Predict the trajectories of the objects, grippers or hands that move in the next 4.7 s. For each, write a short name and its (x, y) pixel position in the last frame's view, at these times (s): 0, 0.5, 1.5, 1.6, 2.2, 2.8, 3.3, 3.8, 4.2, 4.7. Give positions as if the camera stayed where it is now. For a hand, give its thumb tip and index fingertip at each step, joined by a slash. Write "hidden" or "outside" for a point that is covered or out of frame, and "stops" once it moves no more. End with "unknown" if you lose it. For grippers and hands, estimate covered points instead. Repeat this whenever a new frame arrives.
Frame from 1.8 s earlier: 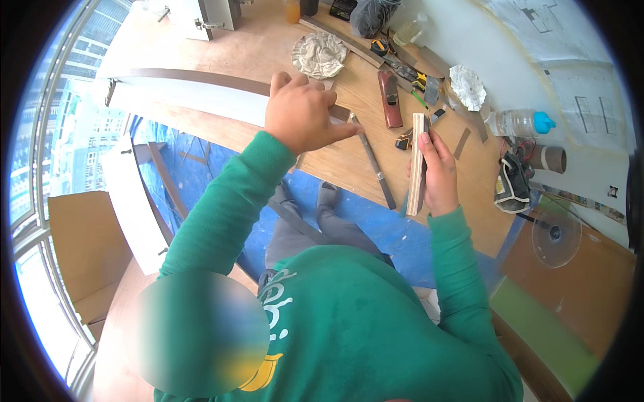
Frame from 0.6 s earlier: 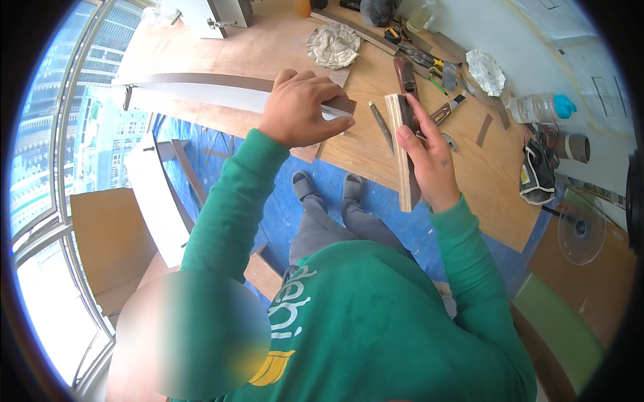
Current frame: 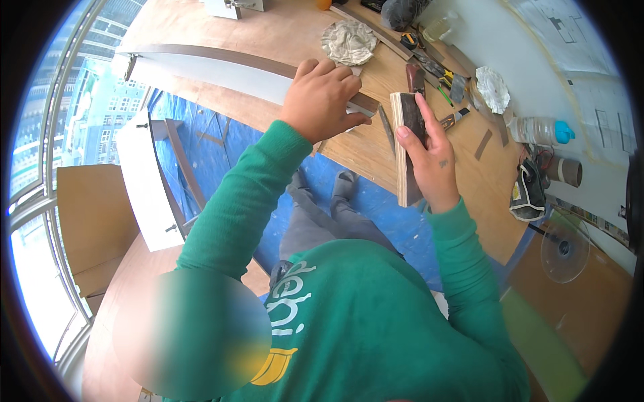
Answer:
white cabinet door with brown edging: (240, 76) (244, 77) (254, 85) (255, 86) (248, 79) stops
plywood sanding block: (406, 148) (398, 125) (403, 124) (402, 116) (404, 115) (400, 119) (401, 121) (410, 133) (405, 123) (406, 122)
right hand: (399, 129)/(413, 100) (387, 109)/(400, 75) (392, 114)/(399, 76) (390, 106)/(397, 69) (393, 97)/(402, 60) (387, 107)/(396, 69) (387, 110)/(396, 71) (398, 118)/(406, 81) (391, 109)/(396, 71) (394, 109)/(396, 71)

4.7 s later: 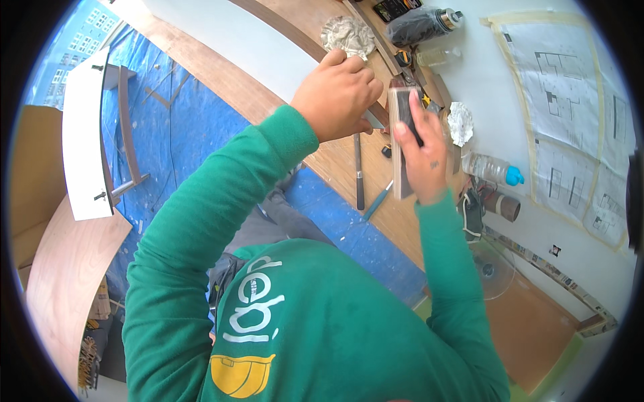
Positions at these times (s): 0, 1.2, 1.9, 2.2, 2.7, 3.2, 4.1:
white cabinet door with brown edging: (250, 40) (252, 38) (253, 35) (254, 33) (253, 34) (258, 38) (264, 50)
plywood sanding block: (402, 141) (402, 145) (399, 139) (398, 142) (418, 148) (412, 169) (400, 157)
right hand: (396, 125)/(410, 91) (395, 129)/(410, 95) (394, 127)/(408, 92) (392, 129)/(408, 95) (417, 127)/(431, 100) (412, 151)/(427, 122) (391, 141)/(411, 107)

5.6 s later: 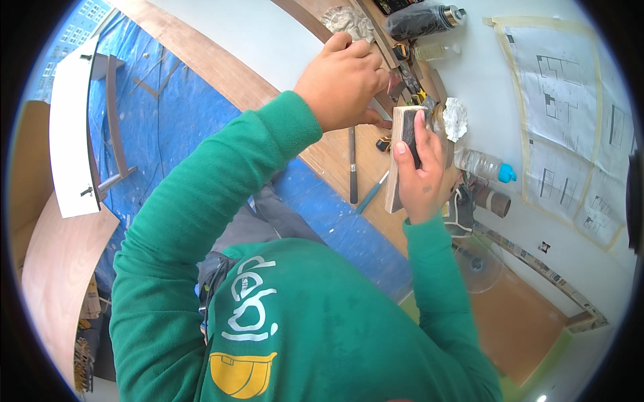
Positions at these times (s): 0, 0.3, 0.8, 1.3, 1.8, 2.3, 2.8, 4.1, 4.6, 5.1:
white cabinet door with brown edging: (262, 36) (261, 35) (262, 37) (246, 25) (262, 20) (292, 25) (298, 29) (296, 20) (247, 7) (243, 7)
plywood sanding block: (402, 157) (404, 157) (405, 137) (428, 138) (398, 213) (403, 199) (406, 188) (409, 191) (413, 158) (422, 159)
left hand: (376, 120)/(371, 84) (376, 121)/(374, 83) (375, 121)/(370, 85) (368, 125)/(360, 84) (366, 121)/(350, 81) (357, 110)/(366, 107) (348, 104)/(353, 105) (348, 76)/(347, 66) (341, 49)/(323, 49) (349, 47)/(334, 48)
right hand: (397, 141)/(417, 106) (397, 138)/(417, 104) (398, 127)/(418, 94) (429, 116)/(442, 94) (392, 193)/(404, 185) (392, 188)/(411, 188) (390, 179)/(410, 177) (388, 184)/(402, 187) (357, 149)/(393, 133) (368, 145)/(406, 132)

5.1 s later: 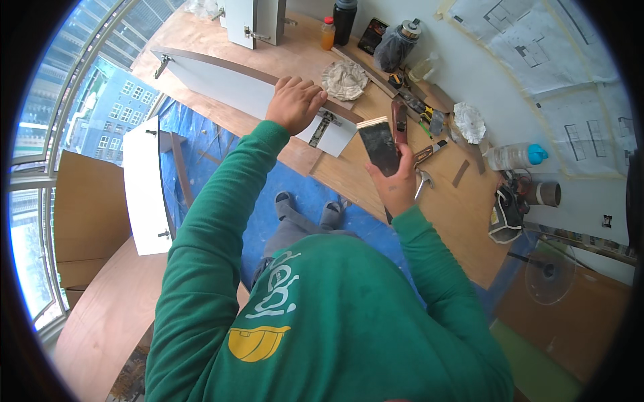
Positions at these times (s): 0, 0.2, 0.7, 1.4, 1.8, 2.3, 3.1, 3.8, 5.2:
white cabinet door with brown edging: (250, 90) (249, 90) (246, 95) (246, 96) (251, 94) (252, 94) (254, 92) (238, 83) (224, 62)
plywood sanding block: (380, 148) (370, 112) (371, 126) (385, 134) (407, 172) (437, 211) (439, 203) (439, 203) hidden
left hand: (323, 94)/(318, 98) (324, 95)/(319, 98) (324, 98)/(318, 101) (333, 107)/(318, 102) (359, 135)/(344, 119) (340, 133)/(342, 112) (349, 132)/(355, 123) (282, 69)/(278, 69) (277, 59)/(275, 50)
right hand: (367, 160)/(394, 141) (353, 131)/(386, 112) (360, 140)/(385, 126) (379, 139)/(390, 131) (395, 172)/(405, 166) (424, 204)/(436, 209) (374, 260)/(376, 268) (337, 232)/(317, 241) (380, 27)/(390, 36)

